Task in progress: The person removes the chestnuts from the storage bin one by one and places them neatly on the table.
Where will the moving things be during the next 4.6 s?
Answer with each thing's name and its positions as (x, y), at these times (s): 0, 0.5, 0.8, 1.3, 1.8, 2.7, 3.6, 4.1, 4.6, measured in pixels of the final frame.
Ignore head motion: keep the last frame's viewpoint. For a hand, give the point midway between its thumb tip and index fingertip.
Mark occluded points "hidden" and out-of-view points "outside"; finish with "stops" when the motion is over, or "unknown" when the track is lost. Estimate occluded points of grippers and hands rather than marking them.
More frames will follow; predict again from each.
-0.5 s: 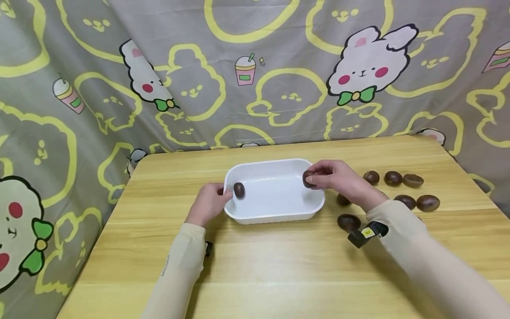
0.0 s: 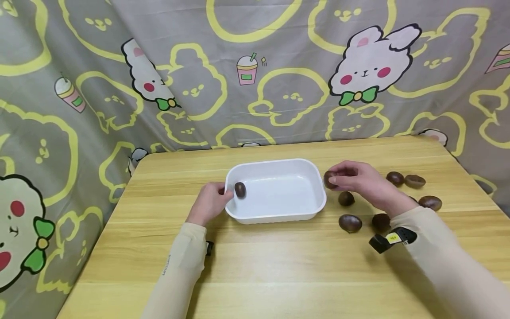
brown chestnut: (330, 180) (358, 187) (378, 192) (424, 209) (436, 224) (439, 227) hidden hidden (449, 227)
right hand: (331, 177) (360, 182) (384, 188) (427, 206) (440, 223) (442, 221) unknown

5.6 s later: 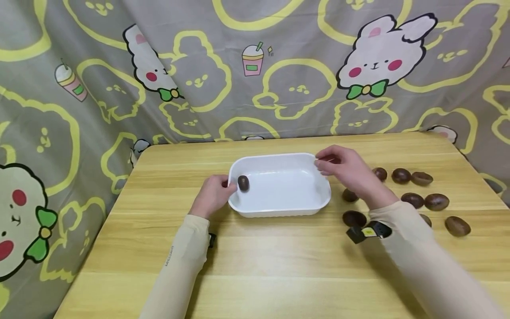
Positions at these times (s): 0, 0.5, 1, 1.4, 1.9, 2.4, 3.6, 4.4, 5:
dark brown chestnut: (244, 183) (244, 183) (244, 183) (244, 183) (243, 184) (242, 185) (243, 188) (272, 180) (301, 184)
right hand: (318, 160) (278, 168) (256, 170) (249, 175) (242, 179) (240, 182) (242, 185) (271, 177) (301, 179)

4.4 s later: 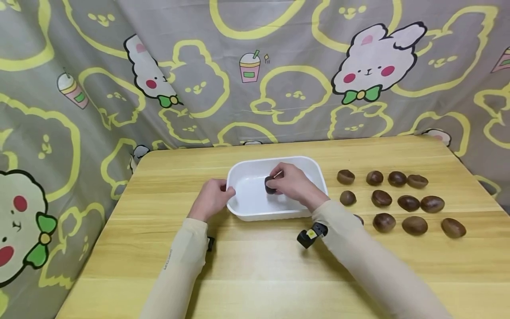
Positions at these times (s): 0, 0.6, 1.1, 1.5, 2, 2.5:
dark brown chestnut: (270, 184) (298, 187) (319, 199) (338, 220) (352, 248) (357, 251)
right hand: (269, 181) (298, 182) (319, 193) (336, 214) (350, 244) (355, 248)

